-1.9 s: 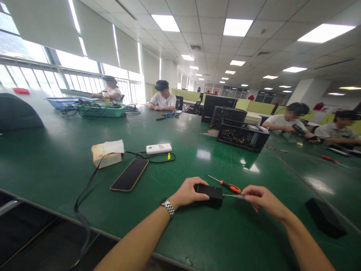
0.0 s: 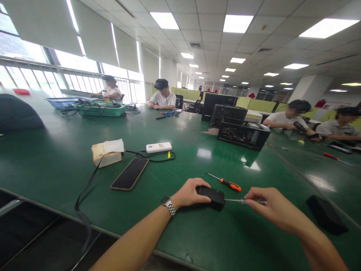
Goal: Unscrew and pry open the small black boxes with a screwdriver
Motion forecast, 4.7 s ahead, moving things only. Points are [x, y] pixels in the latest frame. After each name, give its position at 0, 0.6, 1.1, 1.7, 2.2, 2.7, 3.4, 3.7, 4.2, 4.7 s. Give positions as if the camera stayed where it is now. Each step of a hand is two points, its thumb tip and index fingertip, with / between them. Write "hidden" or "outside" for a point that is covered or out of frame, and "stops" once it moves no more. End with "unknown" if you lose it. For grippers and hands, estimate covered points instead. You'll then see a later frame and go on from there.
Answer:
right hand: [246, 202]/[247, 206] [247, 199]/[247, 204] [246, 199]/[244, 202] [249, 200]/[247, 203] [250, 198]/[249, 200] [250, 198]/[249, 202] [249, 200]/[248, 203] [250, 201]/[251, 209] [246, 195]/[247, 199] [249, 199]/[250, 203]

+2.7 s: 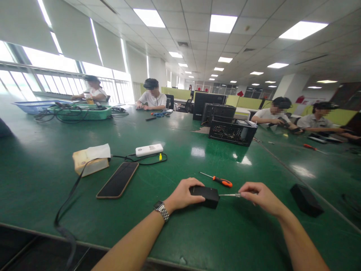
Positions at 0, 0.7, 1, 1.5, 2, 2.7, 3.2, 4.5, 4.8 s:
clear-handled tester screwdriver: [238, 195] [237, 196] [237, 198] [234, 192] [236, 196] [237, 201] [237, 200] [224, 189] [237, 201]
right hand: [240, 194]/[240, 197] [239, 195]/[239, 198] [240, 197]/[242, 203] [236, 191]/[237, 194] [239, 194]/[240, 198] [239, 200]/[239, 205] [239, 199]/[239, 203] [230, 185]/[229, 187] [238, 198]/[241, 204]

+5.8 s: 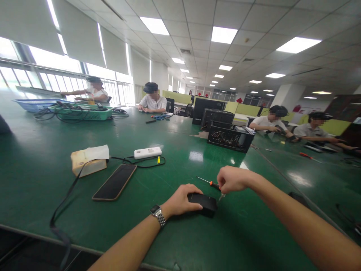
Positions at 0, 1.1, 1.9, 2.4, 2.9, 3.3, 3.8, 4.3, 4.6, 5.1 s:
clear-handled tester screwdriver: [222, 195] [231, 214] [222, 211] [218, 211] [218, 208] [219, 211] [219, 212] [216, 210] stops
right hand: [226, 193]/[227, 194] [232, 212]/[234, 218] [225, 193]/[221, 202] [222, 196]/[219, 206] [221, 195]/[219, 204] [220, 196]/[220, 209] [222, 196]/[221, 209] [223, 197]/[220, 211] stops

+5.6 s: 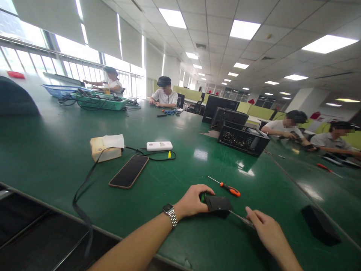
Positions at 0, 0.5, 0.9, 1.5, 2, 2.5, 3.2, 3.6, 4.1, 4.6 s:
small black box with lid: [216, 205] [215, 204] [214, 199] [213, 202] [215, 200] [244, 187] [281, 199] [284, 201] [283, 201] [280, 201]
clear-handled tester screwdriver: [247, 221] [244, 220] [247, 221] [251, 222] [256, 223] stops
left hand: [213, 211]/[215, 197] [212, 203]/[213, 191] [212, 200]/[212, 190] [204, 182]/[208, 189] [201, 181]/[208, 186] [200, 178]/[202, 184] [201, 177]/[202, 187] [201, 179]/[202, 187] [204, 183]/[204, 190] [205, 186]/[204, 193]
right hand: [244, 208]/[246, 225] [244, 204]/[243, 204] [218, 208]/[217, 197] [225, 205]/[224, 195] [217, 209]/[215, 196] [236, 193]/[238, 187] [281, 196]/[285, 195] [283, 196]/[289, 198] [286, 197]/[289, 199] [283, 198]/[286, 199]

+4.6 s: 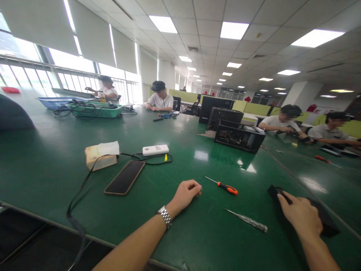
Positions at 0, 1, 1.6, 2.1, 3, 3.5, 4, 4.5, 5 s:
small black box with lid: [277, 196] [277, 181] stops
small black box: [325, 220] hidden [208, 196] [208, 197] [208, 197] [209, 196] stops
orange and black screwdriver: [222, 186] [222, 186] [221, 185] [240, 184] [242, 184] [225, 170] [222, 170] [225, 170] [226, 171]
left hand: [201, 187]/[201, 193] [202, 186]/[202, 194] [207, 201]/[205, 183] [206, 199]/[205, 189] [207, 200]/[205, 189] stops

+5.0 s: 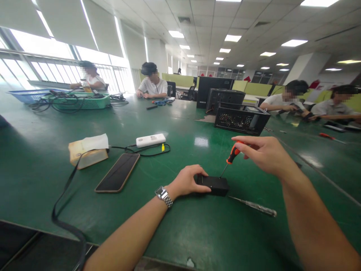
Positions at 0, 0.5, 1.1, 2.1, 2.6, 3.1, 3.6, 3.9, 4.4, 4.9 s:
small black box: [213, 184] [214, 185] [214, 186] [213, 185] [213, 186] [208, 184] [207, 182] [203, 176] [206, 180] [206, 183]
clear-handled tester screwdriver: [254, 205] [254, 205] [254, 205] [254, 205] [254, 205] [254, 207] [255, 196] [239, 183] [241, 183] [242, 185]
orange and black screwdriver: [231, 158] [232, 159] [224, 166] [224, 170] [228, 170] [226, 175] stops
left hand: [211, 192]/[207, 179] [211, 191]/[207, 179] [211, 192]/[207, 178] [211, 193]/[207, 179] [210, 191]/[210, 176] [206, 188]/[206, 176] [205, 186]/[204, 176] [202, 178]/[200, 170] [204, 183]/[203, 173] [204, 186]/[204, 175]
right hand: [237, 146]/[232, 142] [241, 147]/[236, 141] [232, 154]/[226, 149] [231, 159]/[227, 160] [239, 172]/[238, 171] [246, 200]/[248, 198] [248, 189]/[249, 194] [240, 182]/[237, 182] [242, 183]/[239, 183] [243, 186]/[241, 186]

